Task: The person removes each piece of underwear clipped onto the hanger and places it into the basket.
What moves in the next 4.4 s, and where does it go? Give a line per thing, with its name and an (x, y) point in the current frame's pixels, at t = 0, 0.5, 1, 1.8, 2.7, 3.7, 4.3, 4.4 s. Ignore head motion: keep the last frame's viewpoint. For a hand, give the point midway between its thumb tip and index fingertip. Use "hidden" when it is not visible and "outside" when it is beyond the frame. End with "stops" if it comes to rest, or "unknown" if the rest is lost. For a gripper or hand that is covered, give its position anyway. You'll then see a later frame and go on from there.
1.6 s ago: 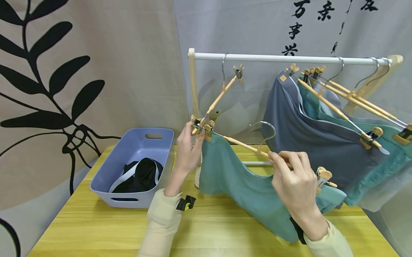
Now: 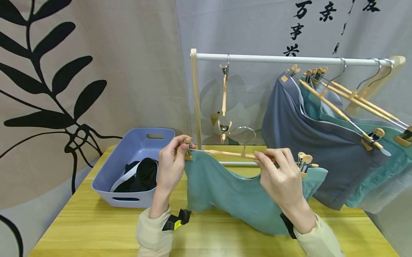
teal underwear: (243, 196) (240, 194) (240, 194) (239, 196) (239, 199) (250, 202) (268, 207) (268, 207)

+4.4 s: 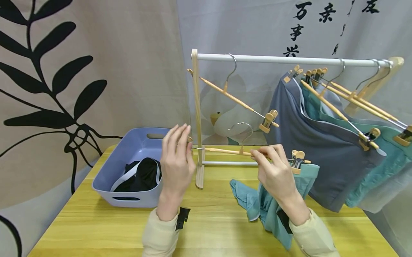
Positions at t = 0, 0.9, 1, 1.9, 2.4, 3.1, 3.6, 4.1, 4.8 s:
teal underwear: (269, 206) (269, 207) (268, 206) (268, 197) (269, 198) (259, 212) stops
wooden clip hanger: (241, 153) (233, 155) (232, 157) (224, 155) (225, 154) (225, 155) (223, 155) (228, 157) (233, 157)
left hand: (188, 134) (213, 157) (211, 158) (204, 156) (206, 157) (206, 156) (205, 157) (209, 159) (226, 164)
right hand: (249, 153) (240, 156) (242, 155) (270, 149) (270, 150) (270, 150) (268, 148) (239, 160) (246, 159)

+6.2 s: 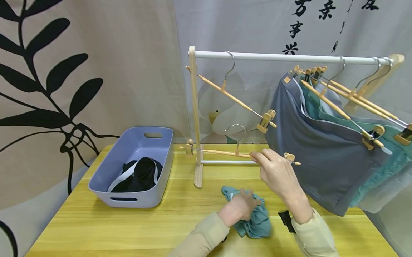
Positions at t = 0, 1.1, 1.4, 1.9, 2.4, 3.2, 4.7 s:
teal underwear: (255, 219) (218, 187) (201, 174) (170, 157) (148, 156) (138, 176) (138, 176)
wooden clip hanger: (237, 154) (241, 152) (242, 152) (242, 152) (242, 153) (242, 153) (248, 150)
left hand: (252, 208) (209, 177) (191, 165) (159, 150) (134, 149) (139, 154) (193, 132)
right hand: (249, 157) (254, 156) (254, 156) (254, 156) (254, 156) (254, 157) (260, 154)

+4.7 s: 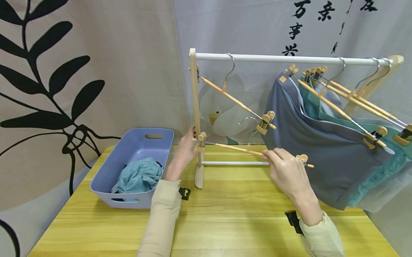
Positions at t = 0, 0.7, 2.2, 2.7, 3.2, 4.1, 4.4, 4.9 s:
wooden clip hanger: (248, 151) (253, 146) (279, 112) (281, 98) (271, 90) (257, 91) (252, 92) (245, 94)
right hand: (260, 154) (265, 151) (294, 117) (296, 103) (286, 95) (269, 96) (265, 98) (257, 100)

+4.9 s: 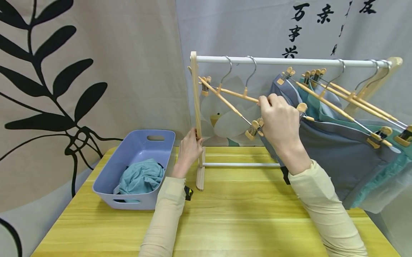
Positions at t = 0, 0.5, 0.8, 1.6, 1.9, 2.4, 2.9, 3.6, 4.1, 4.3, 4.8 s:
gray-blue underwear: (323, 148) (323, 148) (323, 148) (323, 148) (323, 148) (323, 148) (323, 148) (301, 150) stops
right hand: (258, 102) (256, 104) (252, 111) (258, 126) (259, 134) (278, 136) (314, 118) (328, 103) (325, 105) stops

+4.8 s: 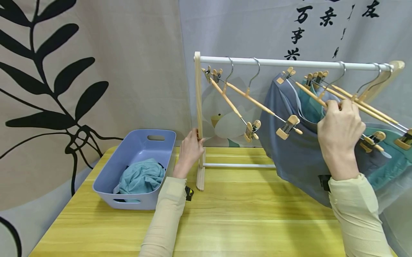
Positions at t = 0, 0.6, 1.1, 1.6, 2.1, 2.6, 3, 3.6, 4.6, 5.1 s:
gray-blue underwear: (307, 151) (307, 149) (306, 149) (305, 150) (304, 150) (303, 151) (301, 153) (297, 159) (278, 176) (270, 181)
wooden clip hanger: (321, 101) (322, 97) (322, 98) (320, 100) (318, 102) (316, 104) (312, 105) (307, 111) (288, 131) (278, 139)
right hand: (327, 105) (327, 101) (327, 102) (326, 103) (323, 104) (320, 106) (318, 108) (313, 115) (294, 134) (285, 142)

